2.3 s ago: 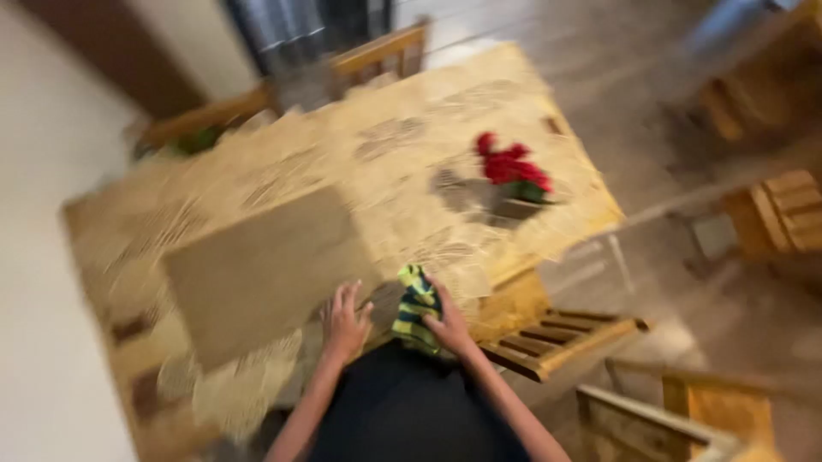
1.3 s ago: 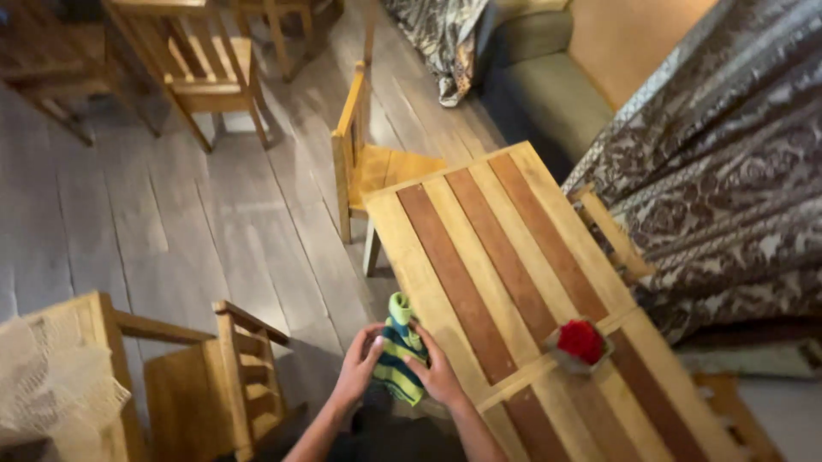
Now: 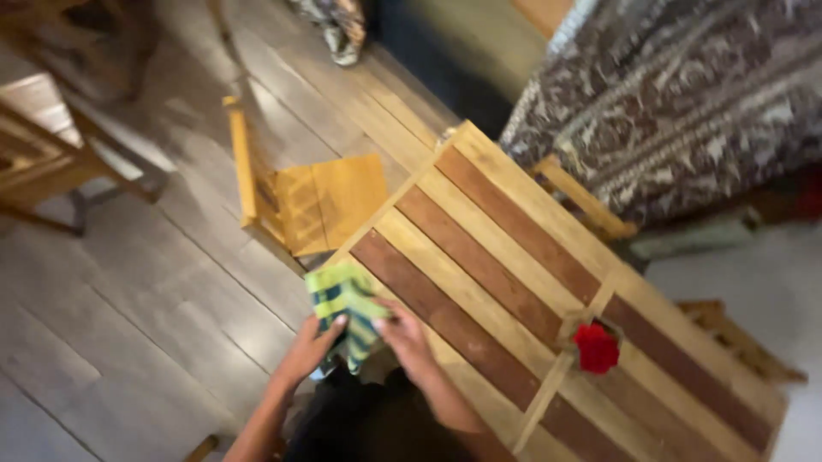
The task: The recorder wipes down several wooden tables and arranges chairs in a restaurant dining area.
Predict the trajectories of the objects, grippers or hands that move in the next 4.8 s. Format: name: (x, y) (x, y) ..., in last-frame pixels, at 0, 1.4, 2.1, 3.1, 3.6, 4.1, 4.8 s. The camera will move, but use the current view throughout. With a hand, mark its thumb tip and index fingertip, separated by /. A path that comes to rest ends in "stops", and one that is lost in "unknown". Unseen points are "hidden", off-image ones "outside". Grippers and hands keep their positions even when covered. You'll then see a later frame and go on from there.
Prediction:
green striped cloth: (344, 311) (442, 346) (421, 332) (412, 336) (366, 356) (307, 385) (163, 427)
left hand: (344, 320)/(348, 309) (406, 354)/(408, 342) (442, 389)/(442, 369) (371, 333)/(362, 321) (349, 363)/(324, 336) (307, 410)/(298, 357) (128, 401)/(111, 356)
right hand: (379, 320)/(375, 302) (479, 353)/(496, 334) (453, 305)/(452, 292) (410, 343)/(413, 335) (388, 344)/(381, 328) (324, 401)/(315, 348) (192, 390)/(180, 377)

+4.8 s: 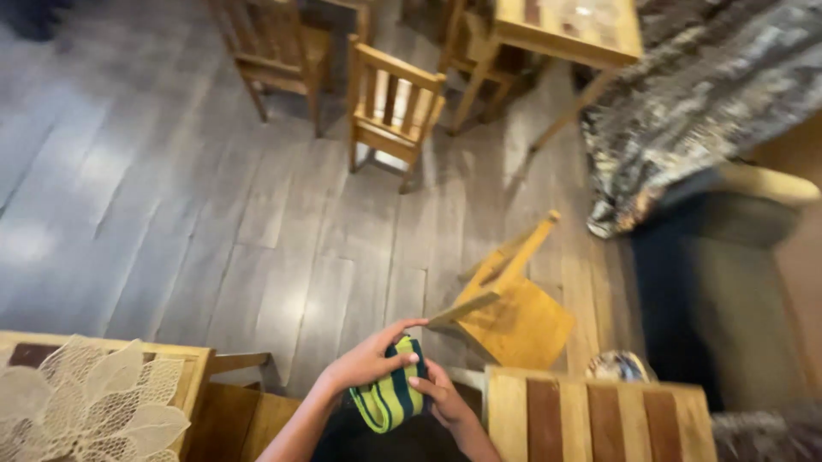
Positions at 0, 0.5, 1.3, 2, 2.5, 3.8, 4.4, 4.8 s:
green striped cloth: (389, 386) (383, 223) (428, 145) (443, 151) (447, 221) outside outside hidden
wooden slat-back chair: (244, 426) (244, 426) (244, 426) (244, 426) (244, 426) (244, 426) outside outside
left hand: (415, 360)/(426, 322) (367, 232)/(354, 224) (418, 141)/(416, 147) (443, 157)/(450, 159) (459, 229)/(466, 238) outside outside outside
right hand: (411, 379)/(402, 357) (391, 232)/(390, 216) (424, 164)/(422, 160) (439, 153)/(443, 162) (436, 232)/(439, 241) (376, 457)/outside outside outside

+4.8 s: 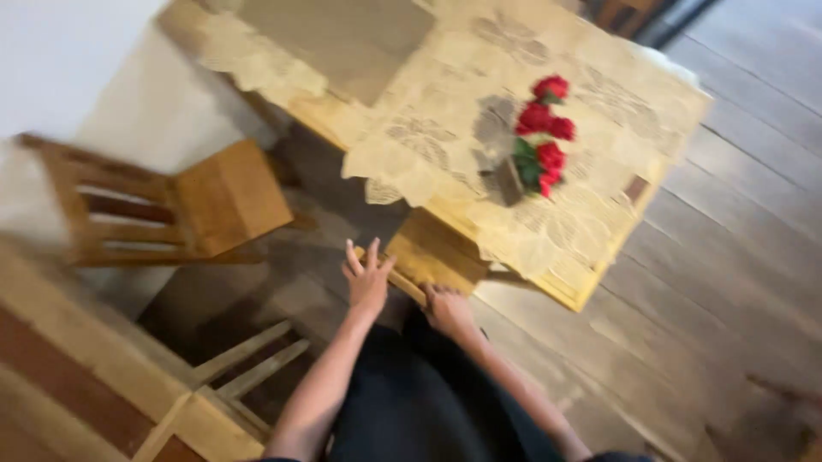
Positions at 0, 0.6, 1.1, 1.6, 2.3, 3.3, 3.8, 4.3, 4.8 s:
wooden slat-back chair: (428, 259) (431, 264) (432, 264) (439, 257) (421, 226) stops
wooden chair with a dark slat: (180, 212) (180, 212) (180, 212) (180, 212) (180, 212) (249, 162) (274, 161) (274, 169) (269, 169)
left hand: (383, 273)/(395, 254) (396, 264)/(397, 263) (401, 271)/(402, 267) (411, 240)/(420, 229) (208, 188)/(206, 178) (132, 138)/(136, 116) (178, 87)/(203, 65) (218, 86)/(228, 76) (207, 102)/(219, 91)
right hand: (429, 304)/(428, 279) (427, 309)/(432, 282) (445, 306)/(437, 280) (452, 271)/(453, 240) (290, 178)/(286, 164) (192, 167)/(202, 143) (235, 134)/(243, 118) (228, 130)/(240, 119) (228, 134)/(244, 126)

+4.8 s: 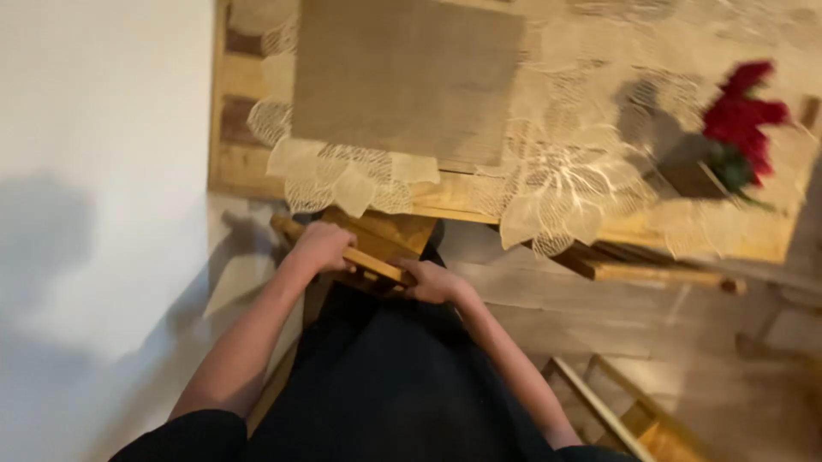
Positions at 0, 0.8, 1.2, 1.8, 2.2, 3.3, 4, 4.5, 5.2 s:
wooden chair with a dark slat: (369, 253) (371, 247) (384, 237) (386, 235) (386, 232) (393, 223) (395, 223) (397, 227) (376, 223)
left hand: (353, 271)/(349, 248) (344, 266)/(359, 245) (362, 249)/(367, 225) (359, 236)/(368, 218) (358, 241)/(368, 222) (372, 238)/(371, 219) (371, 240)/(372, 215) (373, 239)/(365, 223) (364, 254)/(361, 224)
right hand: (399, 292)/(394, 268) (405, 276)/(388, 254) (420, 248)/(402, 229) (421, 241)/(405, 222) (424, 245)/(413, 224) (414, 271)/(428, 234) (416, 274)/(425, 236) (415, 276)/(426, 241) (413, 286)/(426, 247)

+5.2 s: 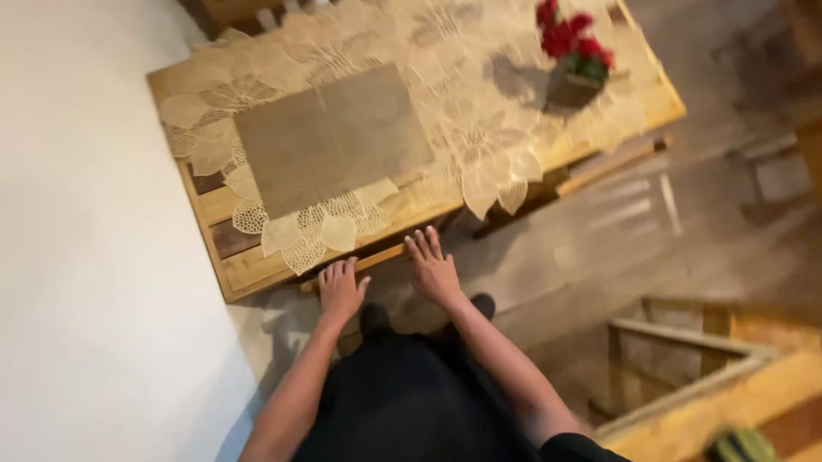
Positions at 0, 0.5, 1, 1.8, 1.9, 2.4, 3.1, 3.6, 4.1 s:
left hand: (369, 278)/(354, 257) (480, 257)/(467, 235) (621, 221)/(619, 210) (704, 91)/(699, 86) (701, 78)/(694, 73) (768, 36)/(738, 23) (741, 122)/(712, 111) (709, 185)/(676, 176) (661, 235)/(621, 229)
right hand: (419, 275)/(409, 235) (523, 275)/(516, 256) (626, 263)/(625, 252) (720, 96)/(709, 88) (735, 82)/(722, 72) outside/(816, 7) outside/(819, 59) (785, 158)/(768, 133) (722, 190)/(700, 169)

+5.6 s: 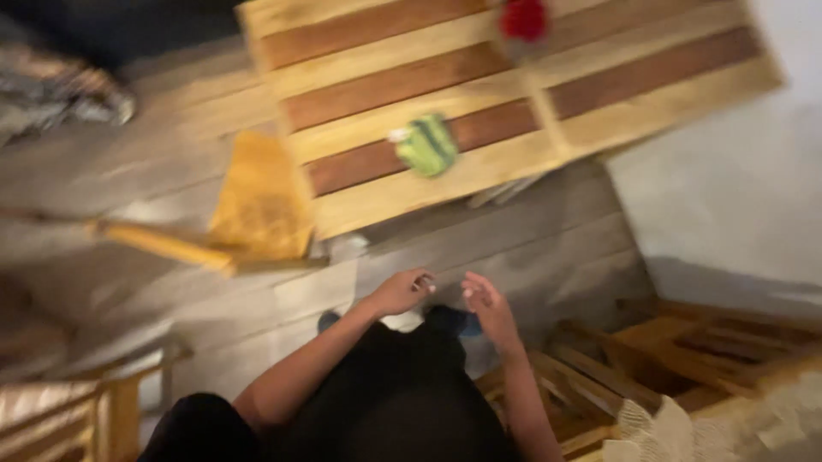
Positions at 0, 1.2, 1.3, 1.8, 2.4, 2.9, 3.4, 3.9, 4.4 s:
light yellow wooden chair: (250, 216) (169, 177) (178, 180) (195, 215) (167, 299) (168, 354) (183, 342) (215, 371) (299, 400)
left hand: (432, 286)/(433, 276) (123, 229)/(115, 210) (141, 238)/(135, 213) (160, 273)/(175, 259) (107, 353)/(133, 342) (98, 365)/(125, 365) (118, 345)/(150, 345) (157, 352)/(172, 356) (222, 384)/(256, 385)
right hand: (466, 292)/(464, 277) (202, 259)/(201, 239) (202, 256)/(202, 240) (212, 288)/(209, 266) (133, 395)/(147, 367) (131, 424)/(147, 395) (144, 418)/(162, 381) (160, 428)/(191, 396) outside/(265, 426)

